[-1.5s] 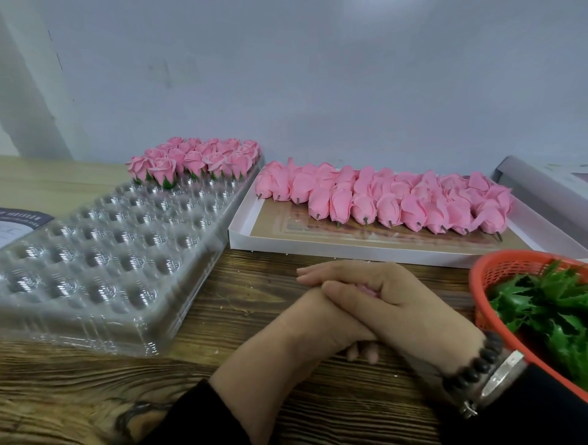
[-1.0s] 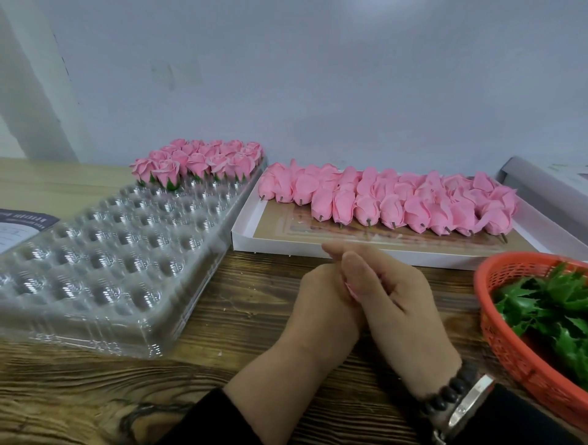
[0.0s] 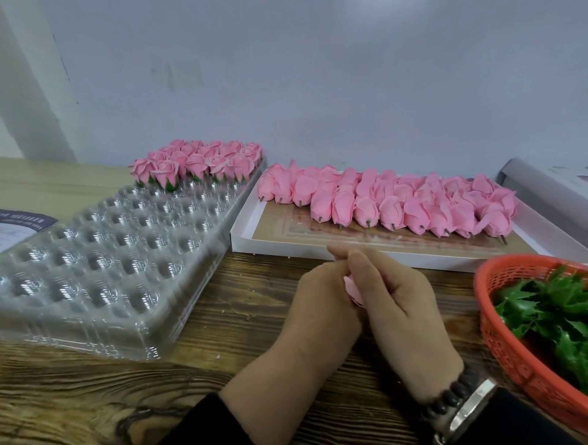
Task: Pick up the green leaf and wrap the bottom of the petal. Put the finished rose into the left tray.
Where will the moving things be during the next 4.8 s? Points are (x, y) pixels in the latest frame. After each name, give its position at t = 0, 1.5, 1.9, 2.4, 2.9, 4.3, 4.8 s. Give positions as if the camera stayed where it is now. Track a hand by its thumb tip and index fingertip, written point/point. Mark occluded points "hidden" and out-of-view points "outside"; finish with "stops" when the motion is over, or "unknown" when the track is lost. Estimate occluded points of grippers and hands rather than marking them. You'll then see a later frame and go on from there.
pink foam rose: (355, 289) (369, 293) (366, 286) (376, 285) (354, 275) (332, 252) (324, 247)
left hand: (379, 281)/(391, 298) (383, 316)/(386, 330) (374, 293)/(387, 292) (374, 281)/(384, 265) (371, 282)/(376, 298) (368, 273)/(354, 245) (355, 264)/(348, 240)
right hand: (354, 259)/(321, 246) (333, 282)/(298, 276) (334, 284)/(322, 236) (340, 268)/(312, 255) (327, 291)/(332, 223) (331, 290)/(335, 266) (324, 280)/(339, 253)

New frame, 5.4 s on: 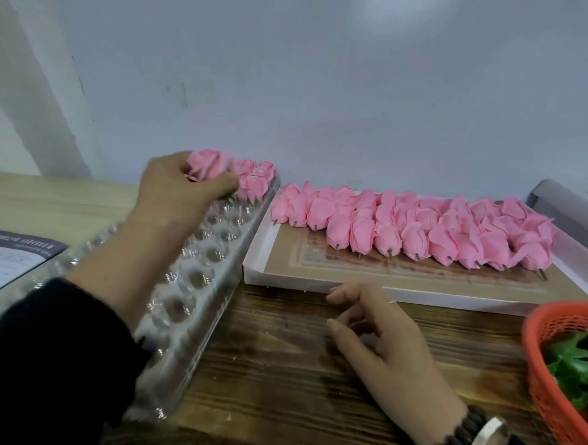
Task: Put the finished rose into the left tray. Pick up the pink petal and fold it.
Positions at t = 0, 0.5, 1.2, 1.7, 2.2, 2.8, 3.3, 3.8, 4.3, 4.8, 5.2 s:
pink foam rose: (210, 166) (193, 177) (203, 191) hidden hidden (203, 195) stops
pink foam rose: (338, 231) (338, 231) (338, 231) (338, 231) (338, 231) (338, 231) (338, 231) (340, 226) (357, 235) (418, 314) (415, 341)
left hand: (239, 175)/(229, 170) (208, 187)/(197, 178) (214, 204)/(199, 199) (209, 199)/(190, 197) (213, 188)/(193, 166) (317, 235)/(318, 227) (327, 232)/(323, 233) (347, 226)/(326, 218) (363, 248)/(354, 233) (428, 324)/(401, 304) (433, 377)/(408, 324)
right hand: (324, 325)/(323, 312) (328, 328)/(324, 291) (330, 330)/(323, 294) (327, 328)/(322, 291) (329, 321)/(326, 315) (361, 330)/(358, 329) (363, 320)/(367, 324) (362, 319)/(368, 324) (382, 285)/(362, 298) (385, 304)/(356, 293) (392, 296)/(383, 303)

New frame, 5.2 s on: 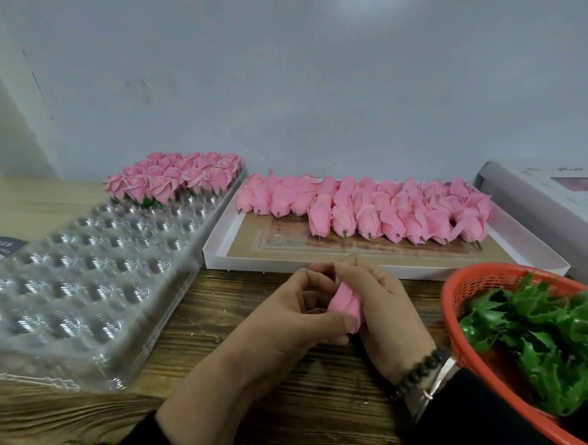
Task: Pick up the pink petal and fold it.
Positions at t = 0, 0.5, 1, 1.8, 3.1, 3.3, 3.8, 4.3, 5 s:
pink foam rose: (345, 306) (330, 311) (272, 266) (281, 289) (292, 285) (294, 286) (278, 281) (280, 283) (299, 291)
left hand: (358, 335)/(344, 293) (357, 355)/(353, 360) (312, 262)/(314, 252) (308, 247)/(321, 265) (329, 275)/(336, 257) (328, 267)/(342, 266) (301, 255)/(316, 264) (308, 257)/(328, 264) (324, 306)/(296, 216)
right hand: (328, 269)/(319, 275) (299, 292)/(313, 317) (282, 304)/(293, 269) (278, 296)/(283, 300) (304, 273)/(287, 286) (304, 273)/(297, 301) (273, 309)/(288, 280) (275, 307)/(282, 293) (290, 307)/(278, 276)

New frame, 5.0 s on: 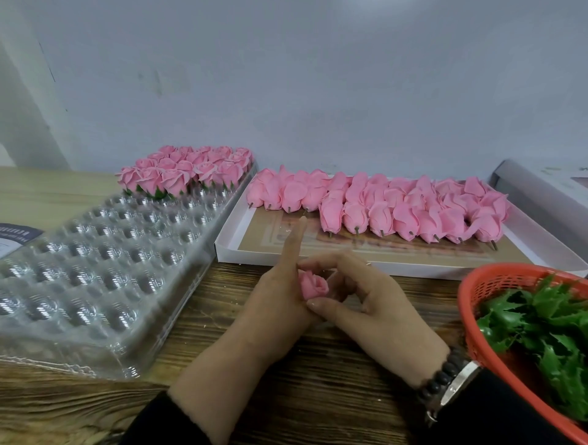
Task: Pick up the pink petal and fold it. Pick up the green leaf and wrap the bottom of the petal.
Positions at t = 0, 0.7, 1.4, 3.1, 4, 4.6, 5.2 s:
pink foam rose: (313, 285) (327, 269) (324, 274) hidden hidden (348, 270) (337, 267)
green leaf calyx: hidden hidden hidden hidden hidden (284, 263) (303, 266)
left hand: (337, 301)/(311, 210) (342, 291)/(325, 261) (323, 278)/(323, 264) unknown
right hand: (304, 301)/(293, 270) (335, 265)/(339, 267) (311, 288)/(307, 258) unknown

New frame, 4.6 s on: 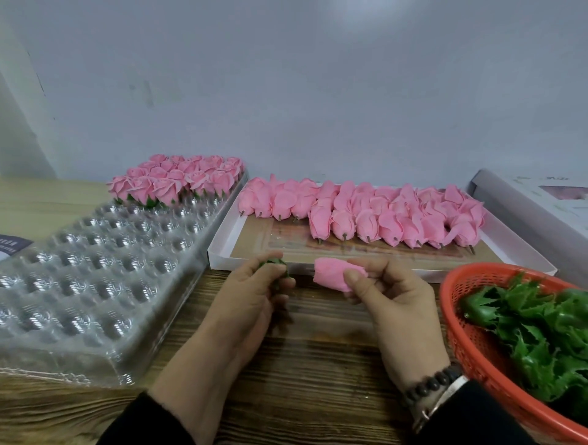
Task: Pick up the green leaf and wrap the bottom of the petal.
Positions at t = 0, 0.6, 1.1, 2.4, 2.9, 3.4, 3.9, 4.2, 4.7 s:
pink foam rose: (337, 274) (326, 272) (327, 272) (327, 271) (323, 272) (308, 298) (264, 271) (280, 273) (268, 275)
green leaf calyx: (276, 269) (295, 272) (302, 272) (305, 273) (306, 274) (297, 279) (286, 285) (303, 290) (291, 289)
left hand: (284, 267)/(289, 252) (288, 263)/(308, 261) (299, 268)/(319, 261) (319, 294)/(334, 257) (319, 295)/(324, 259) (316, 299)/(326, 308) (285, 245)/(309, 248) (312, 246)/(340, 261) (286, 246)/(312, 261)
right hand: (341, 275)/(344, 270) (327, 275)/(330, 264) (324, 276)/(327, 265) (324, 273)/(327, 277) (321, 275)/(320, 273) (297, 294)/(297, 297) (277, 315)/(295, 283) (289, 311)/(301, 280) (278, 312)/(294, 281)

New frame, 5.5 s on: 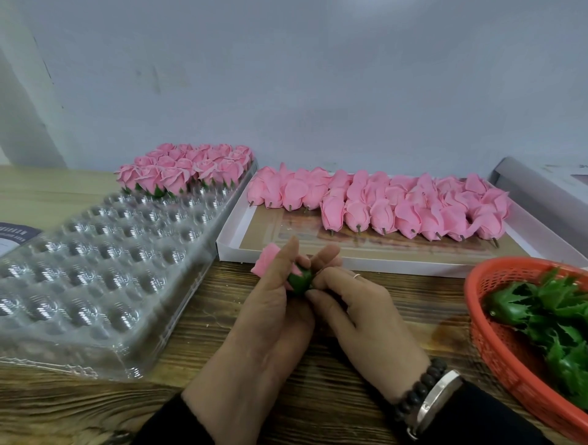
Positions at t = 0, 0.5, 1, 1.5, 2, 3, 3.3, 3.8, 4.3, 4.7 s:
pink foam rose: (275, 264) (264, 260) (271, 264) (293, 264) (306, 268) (321, 291) (322, 287) (351, 296) (332, 287) (329, 292)
green leaf calyx: (300, 279) (288, 277) (294, 282) (321, 284) hidden hidden hidden hidden hidden hidden
left hand: (299, 239)/(305, 267) (290, 235)/(293, 262) (296, 241)/(298, 269) (334, 252)/(350, 253) (330, 279)/(325, 261) (343, 307)/(329, 258) (350, 306)/(358, 314) (367, 295)/(387, 276) (361, 294)/(370, 305) (357, 291)/(363, 300)
right hand: (304, 291)/(308, 301) (311, 302)/(321, 316) (303, 296)/(310, 310) (298, 300)/(312, 278) (310, 285)/(312, 239) (305, 296)/(305, 291) (318, 277)/(304, 257) (315, 269)/(292, 268) (292, 316)/(289, 256) (322, 265)/(302, 244)

